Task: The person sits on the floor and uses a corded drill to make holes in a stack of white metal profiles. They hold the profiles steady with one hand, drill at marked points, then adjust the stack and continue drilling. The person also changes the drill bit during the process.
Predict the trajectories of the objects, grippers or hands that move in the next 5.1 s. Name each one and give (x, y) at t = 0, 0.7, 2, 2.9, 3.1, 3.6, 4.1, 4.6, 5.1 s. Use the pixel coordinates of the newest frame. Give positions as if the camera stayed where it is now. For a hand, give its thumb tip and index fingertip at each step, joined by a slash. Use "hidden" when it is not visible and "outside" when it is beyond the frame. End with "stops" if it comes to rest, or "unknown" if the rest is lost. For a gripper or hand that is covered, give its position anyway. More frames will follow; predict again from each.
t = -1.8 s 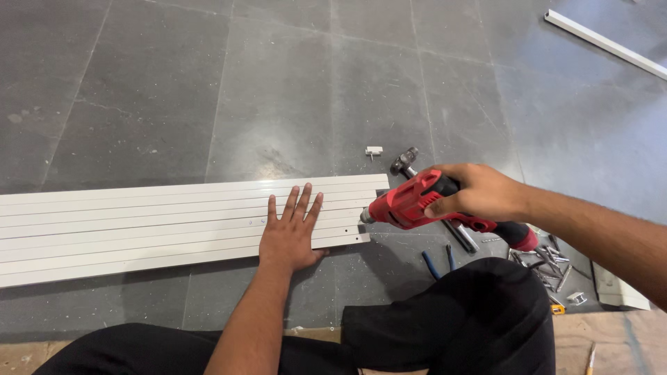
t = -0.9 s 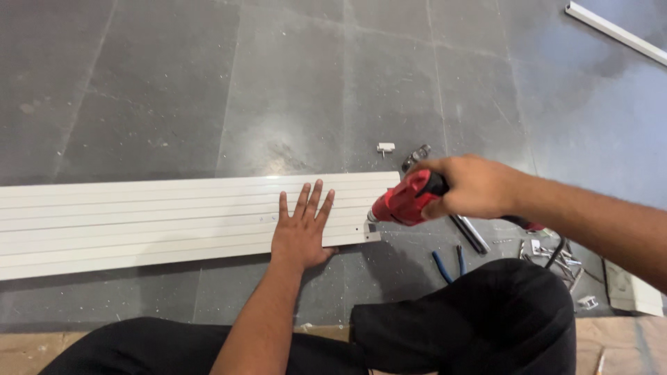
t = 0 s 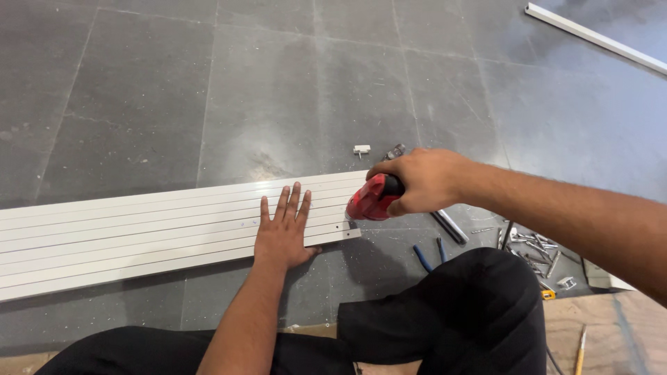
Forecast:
red corded drill: (375, 198) (378, 190) (380, 179) (363, 180) (385, 158) (416, 167) (406, 165) (401, 163) (392, 172)
left hand: (320, 252)/(307, 192) (320, 250)/(307, 192) (321, 249)/(308, 189) (322, 249)/(307, 188) (321, 251)/(306, 189) (308, 169)/(288, 160) stops
right hand: (398, 215)/(376, 184) (390, 207)/(372, 170) (390, 194)/(377, 166) (387, 198)/(361, 170) (400, 173)/(383, 143) (422, 180)/(411, 153) (414, 178)/(404, 150) (406, 174)/(400, 151) (414, 194)/(386, 158)

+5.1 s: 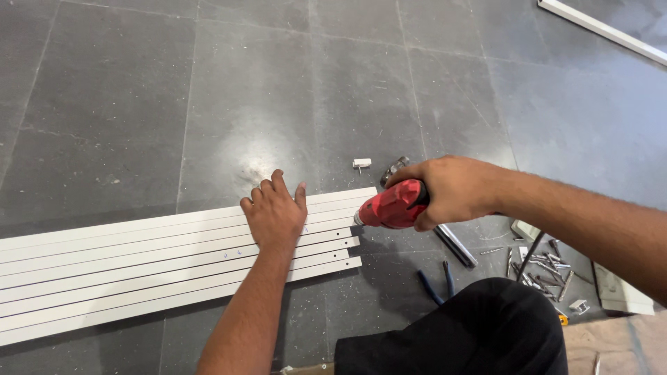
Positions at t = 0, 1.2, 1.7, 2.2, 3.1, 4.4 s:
red corded drill: (399, 204) (386, 205) (398, 192) (409, 190) (401, 187) (383, 191)
right hand: (426, 234)/(392, 184) (426, 225)/(382, 197) (430, 218)/(394, 175) (434, 217)/(403, 171) (425, 211)/(397, 174) (407, 218)/(382, 177)

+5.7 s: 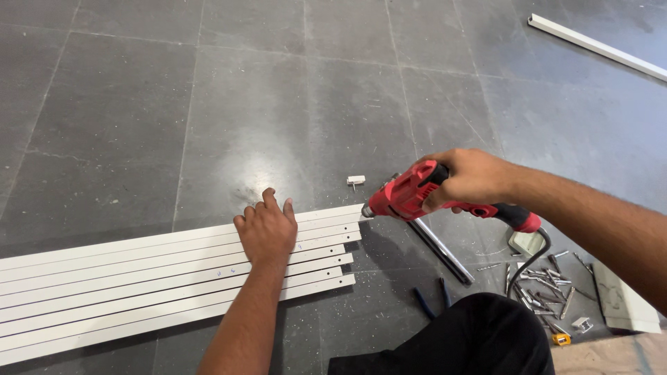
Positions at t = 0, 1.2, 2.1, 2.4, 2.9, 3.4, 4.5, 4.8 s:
red corded drill: (415, 190) (415, 188) (393, 193) (385, 194) (384, 193) (408, 184) (403, 182) (388, 181)
right hand: (426, 211)/(415, 178) (425, 207)/(415, 179) (415, 217)/(397, 180) (414, 217)/(390, 182) (415, 213)/(388, 180) (419, 204)/(407, 168) (416, 199)/(406, 170) (405, 197)/(393, 173)

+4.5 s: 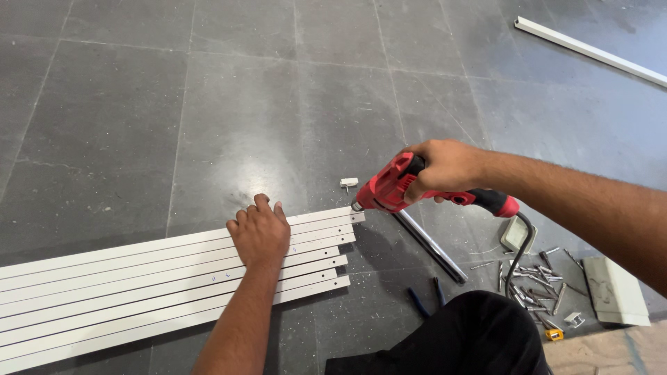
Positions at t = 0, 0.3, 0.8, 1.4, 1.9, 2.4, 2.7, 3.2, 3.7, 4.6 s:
red corded drill: (397, 184) (382, 184) (379, 187) (371, 191) (438, 171) (474, 235) (473, 246) stops
pair of white metal profiles: (174, 318) (174, 318) (174, 318) (174, 318) (174, 318) (174, 318) (174, 318) (174, 318) (77, 363) outside
left hand: (278, 207)/(263, 207) (277, 206)/(263, 207) (276, 208)/(264, 210) (274, 207)/(263, 208) (286, 204)/(257, 190) (265, 324)/(272, 233) (260, 313)/(279, 234) (274, 311)/(277, 240) (166, 309)/(95, 333) (121, 319)/(129, 313)
right hand: (410, 201)/(400, 172) (399, 199)/(387, 176) (404, 207)/(383, 176) (400, 210)/(375, 178) (466, 207)/(457, 161) (491, 265)/(482, 236) (482, 274)/(479, 246) (500, 250)/(500, 227) (328, 277)/(336, 256) (322, 307)/(331, 285)

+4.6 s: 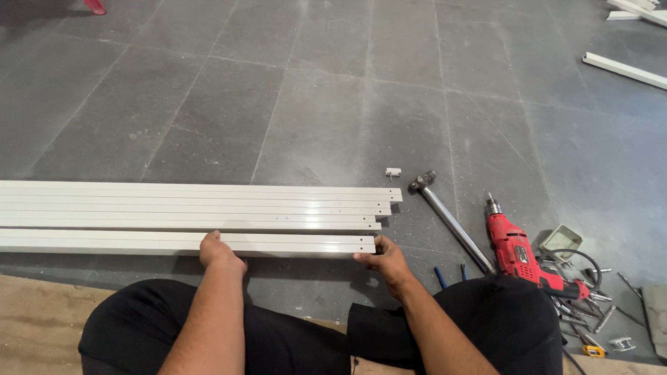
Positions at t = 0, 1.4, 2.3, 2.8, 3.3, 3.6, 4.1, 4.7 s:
pair of white metal profiles: (188, 243) (210, 251) stops
pair of white metal profiles: (190, 219) (202, 222) (195, 221) (198, 221) (209, 233) (219, 233) stops
pair of white metal profiles: (195, 204) (195, 204) (195, 204) (195, 204) (195, 204) (212, 203) (206, 211) (206, 212)
left hand: (218, 231)/(221, 236) (275, 220)/(259, 221) (256, 222)/(237, 215) (285, 219)/(270, 211) (297, 245)/(279, 226) (290, 231)/(274, 222) (280, 229)/(271, 212) (269, 224)/(271, 203)
right hand: (352, 256)/(363, 246) (365, 244)/(373, 214) (358, 237)/(367, 222) (373, 222)/(375, 236) (386, 217)/(410, 237) (372, 222)/(388, 202) (365, 233)/(378, 211) (366, 237)/(372, 210)

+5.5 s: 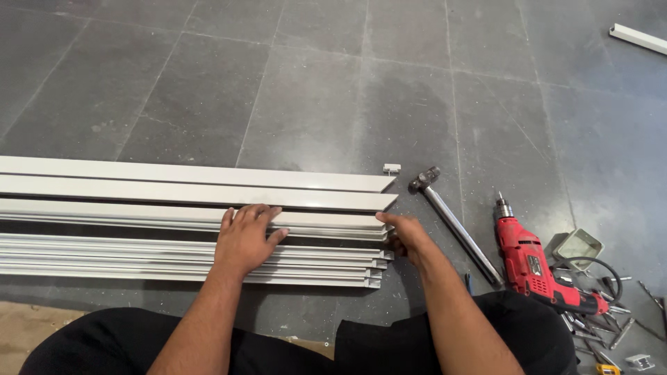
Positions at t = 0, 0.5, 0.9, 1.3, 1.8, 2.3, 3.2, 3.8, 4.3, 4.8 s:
red corded drill: (524, 259) (524, 259) (524, 259) (524, 259) (524, 259) (524, 259) (524, 259) (524, 259) (523, 249) (519, 240)
pair of white metal profiles: (188, 271) (188, 271) (188, 271) (188, 271) (188, 271) (196, 264) (204, 255) (213, 254) stops
pair of white metal profiles: (193, 251) (193, 251) (193, 251) (193, 251) (193, 251) (200, 245) (207, 236) (215, 236) stops
pair of white metal profiles: (193, 219) (206, 231) (208, 232) (208, 232) (208, 232) (201, 227) (209, 219) (215, 218) stops
white metal profile: (198, 194) (198, 194) (207, 187) (213, 201) (204, 208) (203, 214) (209, 207) (215, 205) stops
white metal profile: (198, 174) (198, 174) (208, 166) (212, 168) (204, 184) (203, 205) (210, 197) (216, 196) stops
left hand: (284, 230)/(274, 209) (287, 233)/(268, 223) (271, 209)/(265, 185) (254, 200)/(259, 199) (270, 211)/(258, 177) (271, 222)/(249, 201) (305, 216)/(287, 188) (301, 212)/(289, 191) (319, 269)/(321, 201) (327, 252)/(322, 206)
right hand: (378, 217)/(380, 232) (388, 209)/(408, 215) (363, 189)/(367, 177) (368, 193)/(368, 172) (367, 216)/(366, 212) (336, 289)/(326, 223) (364, 213)/(385, 193) (344, 212)/(371, 190) (528, 281)/(542, 229) (529, 281)/(538, 228)

